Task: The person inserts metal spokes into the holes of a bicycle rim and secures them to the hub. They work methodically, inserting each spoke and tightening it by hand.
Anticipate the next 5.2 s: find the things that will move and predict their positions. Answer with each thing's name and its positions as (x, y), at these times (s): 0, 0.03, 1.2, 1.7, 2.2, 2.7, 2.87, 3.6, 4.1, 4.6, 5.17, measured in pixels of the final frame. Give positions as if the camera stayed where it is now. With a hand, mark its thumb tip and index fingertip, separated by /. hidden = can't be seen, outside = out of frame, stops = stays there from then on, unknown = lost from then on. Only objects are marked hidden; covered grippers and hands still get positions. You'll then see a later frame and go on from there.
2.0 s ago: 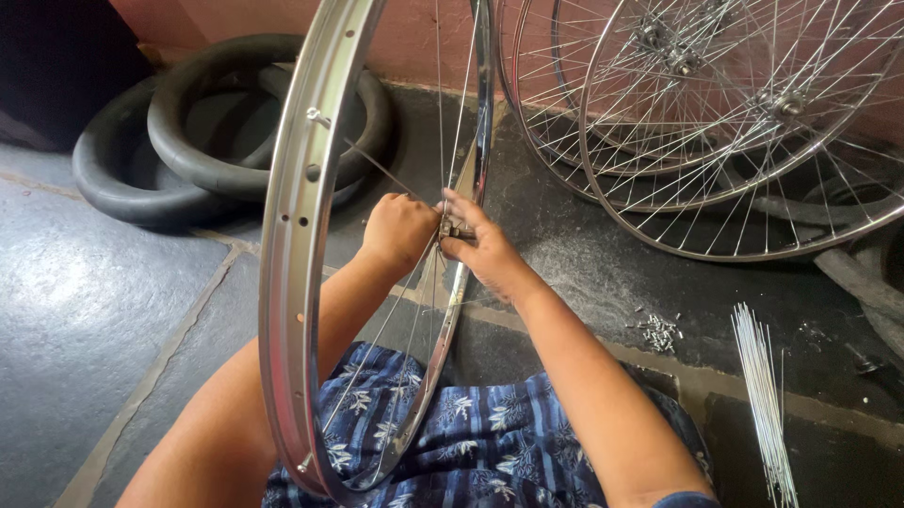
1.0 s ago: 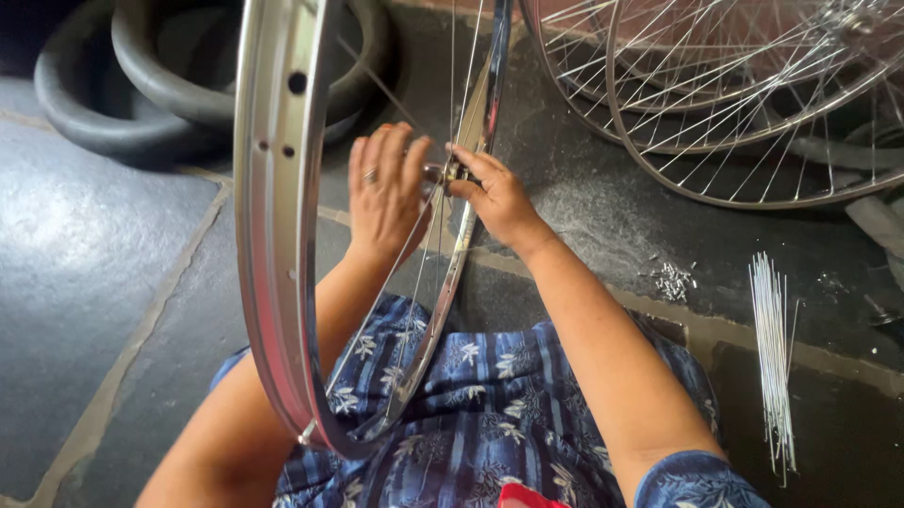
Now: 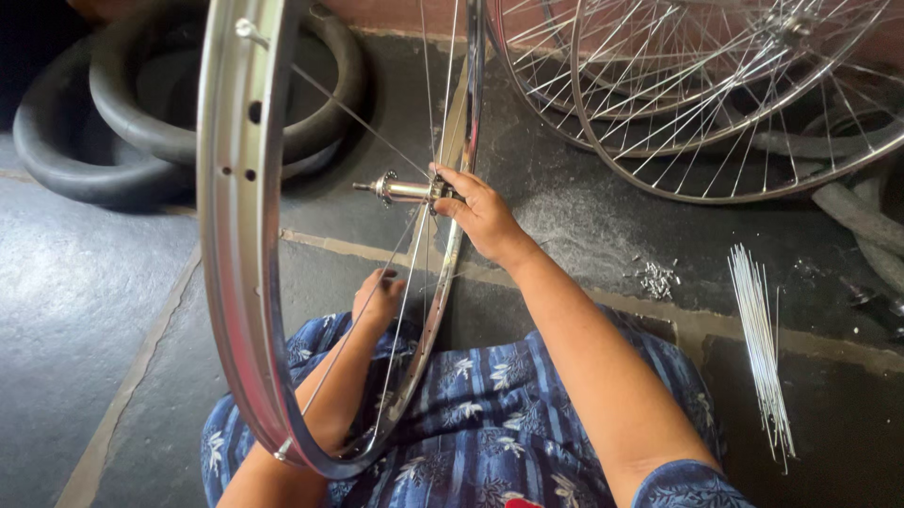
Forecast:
partly laced silver bicycle wheel with hub: (407, 190) (406, 192) (409, 183) (410, 184) (408, 184) (407, 187) (408, 185) (408, 185) (410, 186) (418, 183) (424, 177)
thin metal spoke: (411, 254) (410, 253) (316, 234) (330, 226) (326, 222) (319, 201) (317, 198) (335, 200) (314, 192) (339, 189) (511, 201)
left hand: (406, 270)/(398, 265) (413, 273)/(404, 264) (195, 242)/(203, 244) (223, 238)/(235, 238) (225, 228)/(230, 228) (275, 196)/(289, 188) (296, 187)/(305, 186) (321, 193)/(313, 188) (403, 215)/(404, 174) (431, 186)/(435, 174) (438, 176)/(441, 166)
right hand: (435, 206)/(433, 167) (435, 207)/(433, 167) (438, 197)/(439, 170) (439, 196)/(436, 172) (438, 195)/(435, 175) (436, 193)/(431, 175) (436, 192)/(432, 172) (437, 192)/(433, 171) (423, 207)/(431, 172) (462, 200)/(481, 173) (553, 201)/(550, 200)

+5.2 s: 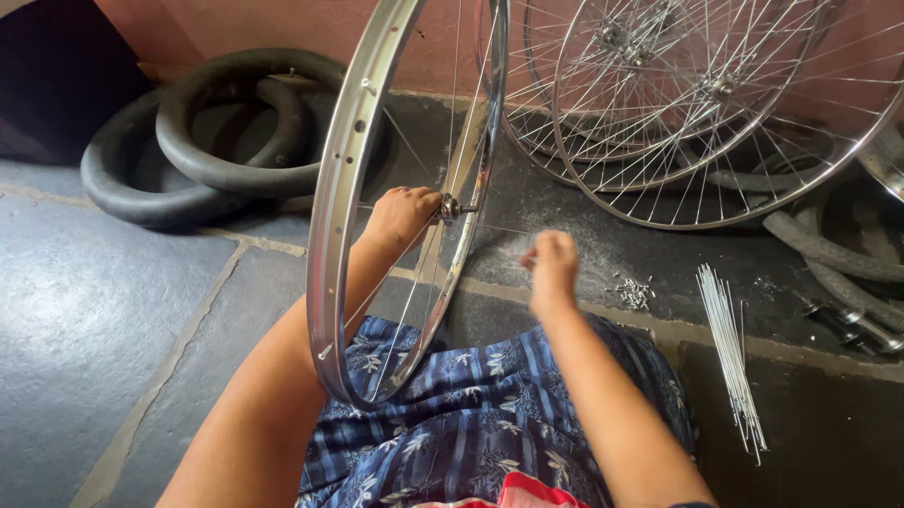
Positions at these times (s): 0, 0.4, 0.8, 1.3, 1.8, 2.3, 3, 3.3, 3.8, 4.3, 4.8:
partly laced silver bicycle wheel with hub: (429, 207) (426, 205) (427, 206) (439, 212) (426, 209) (423, 210) (429, 214) (432, 212) (439, 173) (439, 197) (455, 204)
thin metal spoke: (506, 230) (514, 240) (508, 234) (567, 247) (421, 181) (414, 165) (429, 168) (436, 161) (432, 169) (419, 197) (432, 208)
left hand: (442, 207)/(444, 199) (438, 215)/(442, 196) (442, 214)/(446, 193) (449, 215)/(454, 201) (443, 215)/(438, 206) (438, 216)/(436, 211) (334, 83)/(346, 68) (417, 171)/(404, 115) (384, 268)/(365, 217) (412, 273)/(391, 205) (406, 202)/(375, 119)
right hand: (543, 230)/(541, 229) (571, 230)/(582, 233) (506, 221)/(506, 221) (512, 233)/(512, 231) (442, 207)/(427, 177) (419, 188)/(425, 181) (428, 164)/(420, 158) (438, 157)/(433, 147) (446, 165)/(442, 158) (437, 204)/(433, 201) (439, 212)/(438, 209)

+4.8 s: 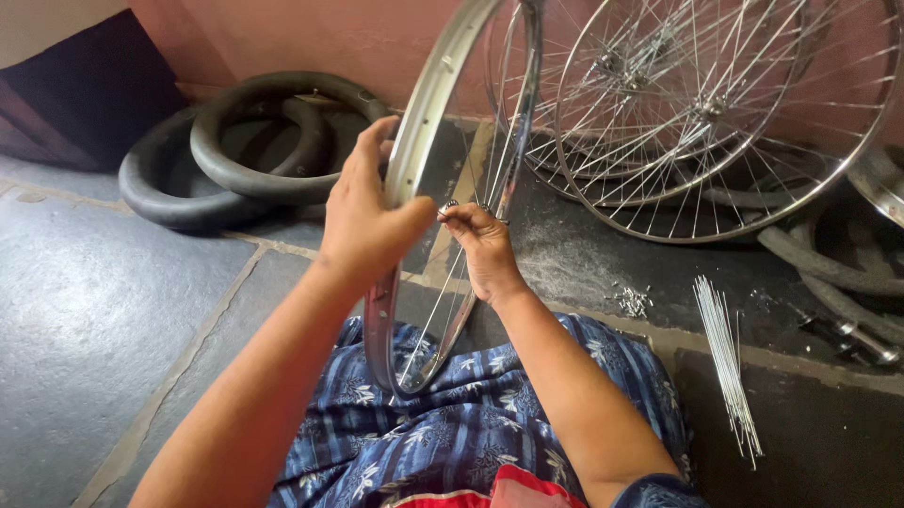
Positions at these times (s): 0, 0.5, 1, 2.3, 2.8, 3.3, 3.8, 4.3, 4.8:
partly laced silver bicycle wheel with hub: (462, 212) (452, 211) (429, 206) (444, 224) (448, 225) (450, 224) (453, 226) (447, 225) (452, 217)
thin metal spoke: (441, 217) (410, 236) (377, 245) (380, 290) (386, 290) (388, 288) (390, 290) (382, 289) (380, 274)
left hand: (417, 205)/(391, 130) (340, 295)/(361, 251) (299, 312)/(324, 267) (279, 396)/(303, 342) (286, 396)/(312, 345) (291, 396)/(317, 344) (294, 394)/(317, 347) (286, 390)/(306, 343) (288, 352)/(314, 315)
right hand: (447, 221)/(446, 218) (423, 244)/(419, 236) (501, 288)/(494, 276) (450, 302)/(453, 263) (453, 301)/(452, 263) (452, 300)/(454, 259) (460, 296)/(456, 254) (548, 257)/(540, 240) (624, 304)/(617, 298)

